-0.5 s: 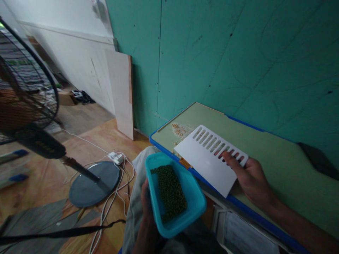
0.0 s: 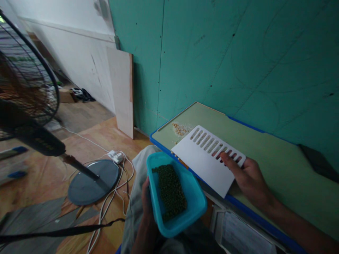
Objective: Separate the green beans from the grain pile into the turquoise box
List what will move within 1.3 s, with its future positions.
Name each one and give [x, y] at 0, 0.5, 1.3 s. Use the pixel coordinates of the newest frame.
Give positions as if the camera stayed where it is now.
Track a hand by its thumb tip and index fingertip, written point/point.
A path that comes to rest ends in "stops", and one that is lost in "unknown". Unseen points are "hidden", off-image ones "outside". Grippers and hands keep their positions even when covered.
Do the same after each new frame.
right hand: [218, 154]/[215, 159] [218, 154]/[215, 159] [224, 153]/[222, 156]

